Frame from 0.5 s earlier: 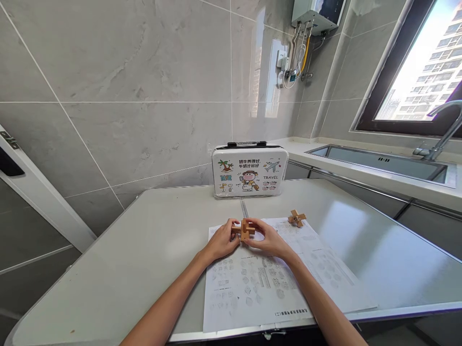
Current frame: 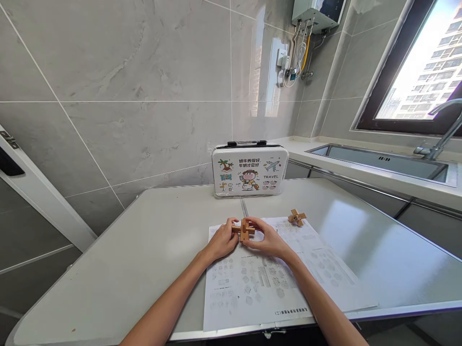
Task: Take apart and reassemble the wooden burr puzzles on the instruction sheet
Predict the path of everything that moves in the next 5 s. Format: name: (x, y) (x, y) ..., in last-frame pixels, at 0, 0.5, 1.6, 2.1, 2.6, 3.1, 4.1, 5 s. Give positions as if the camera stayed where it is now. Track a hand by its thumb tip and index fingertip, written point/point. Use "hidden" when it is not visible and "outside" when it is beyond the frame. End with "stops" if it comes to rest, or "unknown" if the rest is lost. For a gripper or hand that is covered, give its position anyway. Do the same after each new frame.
brown wooden cross burr puzzle: (245, 231) (245, 229) (242, 221) (242, 220) (251, 213) (279, 213) stops
left hand: (238, 234)/(242, 224) (240, 235)/(243, 219) (244, 228)/(249, 229) (241, 229)/(246, 229) (241, 227)/(240, 227) (242, 229)/(241, 228) (242, 228)/(242, 234) (240, 227)/(239, 232)
right hand: (246, 243)/(244, 220) (245, 240)/(244, 219) (253, 221)/(247, 230) (249, 224)/(249, 234) (256, 217)/(255, 224) (276, 212)/(279, 217) (258, 216)/(261, 223) (308, 209)/(307, 208)

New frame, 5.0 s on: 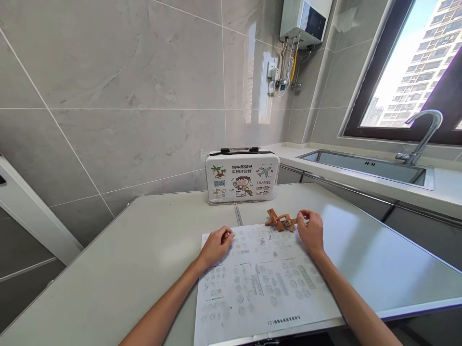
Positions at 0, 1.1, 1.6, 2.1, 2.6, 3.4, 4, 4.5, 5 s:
light wooden burr puzzle: (289, 223) (300, 213) (242, 224) (229, 233) (230, 233) (232, 228) (234, 232) stops
left hand: (234, 235)/(233, 240) (235, 234)/(234, 240) (238, 236)/(235, 224) (240, 237)/(240, 225) (241, 241)/(240, 226) (240, 238)/(234, 221) (237, 237)/(242, 230) (239, 241)/(242, 232) (241, 245)/(240, 227)
right hand: (301, 214)/(300, 214) (304, 211)/(305, 215) (249, 227)/(247, 226) (230, 243)/(229, 243) (234, 246)/(231, 241) (244, 224)/(240, 235) (240, 234)/(237, 245) (239, 240)/(235, 253) (237, 242)/(237, 252)

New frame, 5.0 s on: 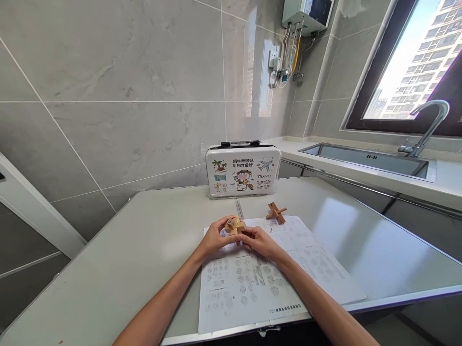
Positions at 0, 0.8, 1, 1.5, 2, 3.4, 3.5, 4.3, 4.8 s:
light wooden burr puzzle: (235, 226) (235, 225) (235, 225) (234, 222) (238, 227) (239, 225) (239, 225) (238, 224) (244, 219)
left hand: (242, 237)/(241, 220) (242, 233)/(240, 217) (242, 237)/(243, 219) (238, 231)/(239, 213) (239, 236)/(242, 219) (240, 237)/(242, 216) (241, 237)/(241, 216) (245, 237)/(239, 214) (236, 223)/(230, 207)
right hand: (238, 235)/(238, 244) (241, 231)/(240, 238) (241, 232)/(242, 240) (240, 226)/(241, 235) (243, 227)/(244, 240) (246, 221)/(249, 238) (246, 222)/(247, 235) (247, 221)/(245, 226) (251, 217)/(253, 224)

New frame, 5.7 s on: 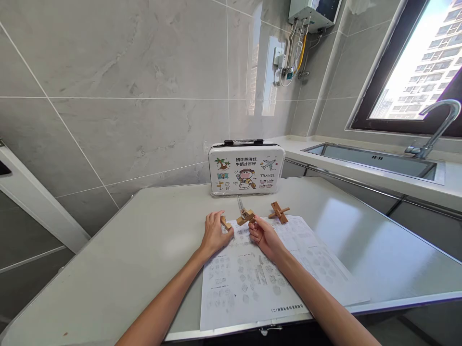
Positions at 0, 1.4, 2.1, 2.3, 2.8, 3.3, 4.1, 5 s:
light wooden burr puzzle: (246, 217) (242, 217) (246, 222) (246, 223) (246, 224) (242, 224) (238, 227) (233, 229)
light notched wooden puzzle piece: hidden hidden (216, 217) (212, 216) (219, 224) (223, 225) (224, 228) hidden
left hand: (230, 228)/(227, 213) (241, 224)/(241, 229) (221, 217)/(216, 224) (215, 217)/(212, 223) (224, 228)/(218, 234) (233, 233)/(226, 214) (235, 232)/(229, 216) (240, 238)/(236, 221)
right hand: (255, 215)/(257, 225) (248, 221)/(248, 222) (249, 227)/(252, 227) (250, 228)/(252, 228) (249, 228)/(252, 229) (244, 230)/(248, 228) (240, 232)/(242, 230) (239, 231)/(245, 234)

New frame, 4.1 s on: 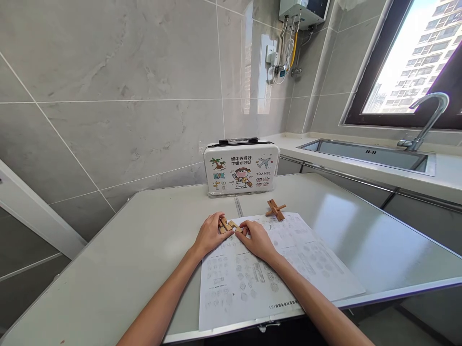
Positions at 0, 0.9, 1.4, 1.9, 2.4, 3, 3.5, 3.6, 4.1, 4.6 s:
brown wooden cross burr puzzle: (275, 210) (275, 210) (275, 210) (275, 210) (275, 210) (276, 208) (276, 208) (276, 209) (275, 206) (244, 216)
light wooden burr puzzle: (235, 227) (231, 228) (227, 227) (218, 220) stops
left hand: (232, 231)/(226, 216) (238, 237)/(233, 221) (235, 233)/(232, 219) (225, 226)/(223, 210) (243, 237)/(249, 227) (243, 243)/(247, 242) (242, 245)/(247, 244) (242, 245)/(247, 244) (244, 244)/(248, 244) (241, 223)/(245, 217)
right hand: (237, 231)/(240, 230) (237, 231)/(242, 234) (238, 229)/(238, 234) (241, 228)/(240, 233) (255, 209)/(256, 213) (276, 205)/(273, 213) (277, 207)/(275, 212) (276, 207)/(275, 212) (270, 205)/(272, 211) (249, 225)/(258, 233)

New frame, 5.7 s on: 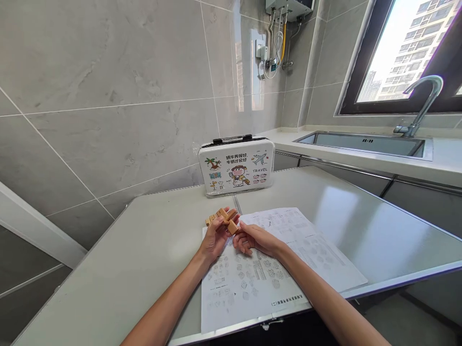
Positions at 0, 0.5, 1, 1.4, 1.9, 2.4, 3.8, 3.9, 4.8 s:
brown wooden cross burr puzzle: (227, 220) (235, 224) (236, 222) (234, 220) (235, 221) (231, 218) (237, 224) (236, 223) (231, 227)
left hand: (223, 216)/(229, 209) (230, 223)/(240, 214) (228, 224)/(240, 213) (228, 225)/(239, 211) (237, 229)/(239, 212) (237, 223)/(230, 208) (244, 237)/(235, 212) (243, 237)/(234, 212) (235, 236)/(233, 216)
right hand: (239, 222)/(234, 241) (239, 234)/(239, 244) (238, 232)/(236, 242) (239, 228)/(239, 239) (239, 230)/(239, 237) (242, 218)/(238, 220) (244, 212)/(239, 222) (243, 213)/(239, 222) (238, 222)/(239, 229)

